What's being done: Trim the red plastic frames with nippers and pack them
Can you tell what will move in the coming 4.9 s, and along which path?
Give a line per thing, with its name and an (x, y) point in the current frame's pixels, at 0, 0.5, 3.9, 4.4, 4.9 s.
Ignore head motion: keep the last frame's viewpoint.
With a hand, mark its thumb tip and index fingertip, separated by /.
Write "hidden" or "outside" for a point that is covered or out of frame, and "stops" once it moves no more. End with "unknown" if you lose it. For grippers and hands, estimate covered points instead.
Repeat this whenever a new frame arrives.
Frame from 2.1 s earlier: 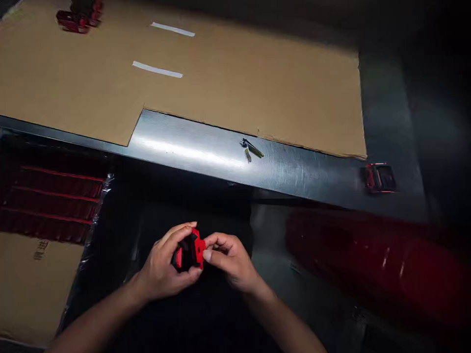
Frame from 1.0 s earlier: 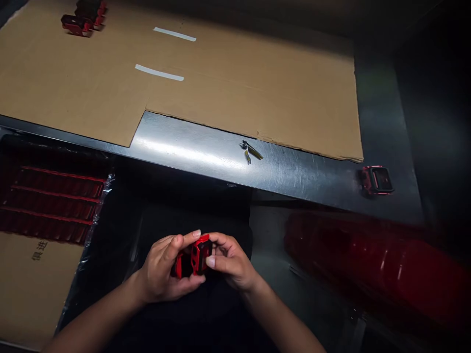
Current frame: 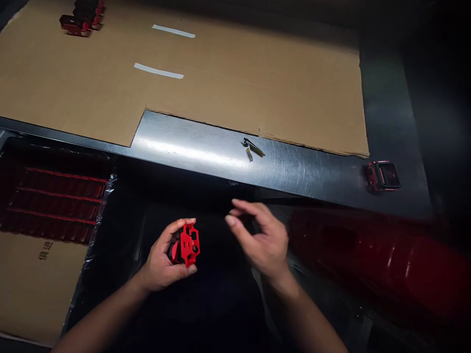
right hand: (227, 216)/(230, 200) (244, 149)/(258, 143) unknown

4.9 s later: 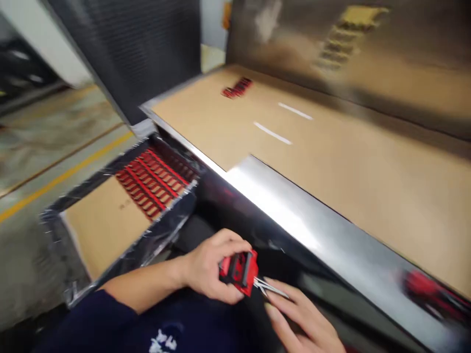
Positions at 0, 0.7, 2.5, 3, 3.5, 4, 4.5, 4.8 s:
metal nail clipper nippers: hidden (256, 312) hidden hidden (349, 232) stops
red and black plastic frame: (247, 272) (251, 288) (235, 261) (232, 249) (229, 239) (236, 260) (240, 271) (244, 276)
red and black plastic frame: (227, 267) (231, 278) (219, 258) (216, 250) (213, 243) (217, 259) (224, 268) (223, 274)
left hand: (243, 300)/(256, 250) (238, 300)/(263, 264) (229, 300)/(237, 244) unknown

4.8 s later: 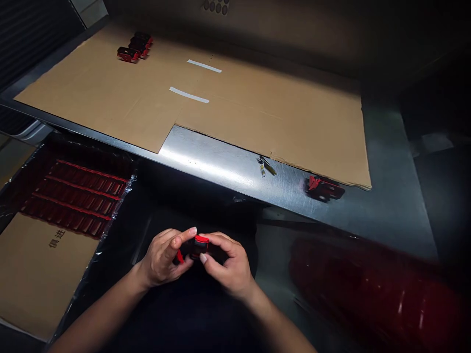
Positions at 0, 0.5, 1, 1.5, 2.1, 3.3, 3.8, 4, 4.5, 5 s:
red and black plastic frame: (199, 246) (202, 248) (204, 244) (197, 251) (196, 248) (176, 237) (94, 254) stops
red and black plastic frame: (181, 256) (183, 253) (187, 258) (183, 254) (178, 267) (163, 245) (167, 243) (169, 242) (173, 240) (199, 243)
left hand: (188, 250)/(176, 241) (204, 273)/(186, 219) (199, 269)/(201, 230) (195, 276)/(196, 237) (183, 252)/(201, 239) (175, 250)/(164, 220) (98, 252)/(95, 263) (101, 252)/(101, 260) (171, 215)/(174, 222) (190, 236)/(203, 219)
right hand: (202, 255)/(197, 238) (209, 245)/(199, 243) (200, 253)/(198, 249) (217, 251)/(210, 236) (206, 259)/(203, 242) (184, 253)/(187, 247) (197, 236)/(198, 234) (195, 236)/(197, 235) (184, 255)/(187, 239) (194, 261)/(197, 241)

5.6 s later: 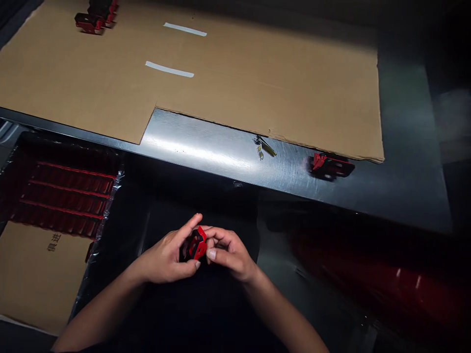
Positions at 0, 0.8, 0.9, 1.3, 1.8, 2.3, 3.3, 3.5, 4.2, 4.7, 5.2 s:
red and black plastic frame: (196, 245) (198, 232) (198, 231) (199, 235) (202, 237) (205, 242) (200, 251) (200, 244) (197, 247) (206, 249) (207, 252)
left hand: (195, 260)/(201, 213) (205, 245)/(195, 209) (204, 245)/(191, 206) (197, 245)/(190, 210) (199, 244)/(194, 217) (200, 249)/(202, 220) (202, 272)/(200, 227) (196, 266)/(197, 225) (205, 268)/(192, 224) (213, 259)/(205, 232) (213, 262)/(207, 236)
right hand: (206, 255)/(199, 245) (200, 247)/(197, 241) (203, 245)/(197, 241) (212, 240)/(202, 235) (204, 249)/(200, 236) (201, 257)/(205, 253) (208, 249)/(196, 241) (199, 253)/(199, 245) (204, 247)/(196, 240) (209, 244)/(205, 249) (214, 247)/(205, 256)

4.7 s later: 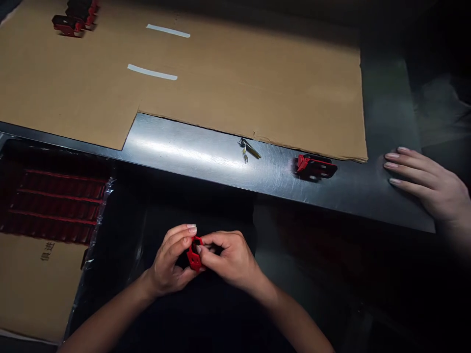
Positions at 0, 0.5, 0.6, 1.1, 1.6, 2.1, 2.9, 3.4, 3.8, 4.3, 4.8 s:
left hand: (202, 262)/(192, 238) (202, 265)/(193, 242) (202, 265)/(194, 243) (203, 267)/(196, 241) (203, 266)/(195, 239) (204, 272)/(192, 229) (204, 271)/(195, 237) (203, 271)/(195, 236) (202, 274)/(192, 232) (197, 277)/(190, 224) (198, 276)/(192, 223)
right hand: (199, 248)/(194, 253) (203, 251)/(194, 260) (201, 250)/(195, 259) (204, 252)/(197, 261) (199, 250)/(198, 258) (203, 240)/(198, 243) (203, 245)/(198, 249) (202, 245)/(198, 249) (195, 247)/(197, 250) (209, 227)/(205, 233) (200, 267)/(192, 261)

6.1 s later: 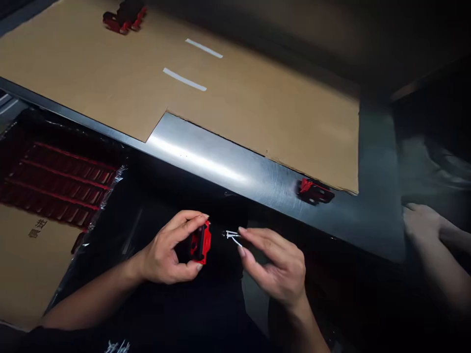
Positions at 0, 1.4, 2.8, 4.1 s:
metal nail clipper nippers: (233, 237) (216, 254) (245, 161) (245, 161)
red and black plastic frame: (202, 242) (204, 242) (184, 227) (196, 234)
left hand: (196, 262)/(204, 217) (202, 262)/(208, 221) (181, 253)/(181, 217) (190, 249)/(190, 216)
right hand: (241, 243)/(237, 232) (213, 265)/(208, 261) (214, 231)/(211, 229) (198, 247)/(198, 232)

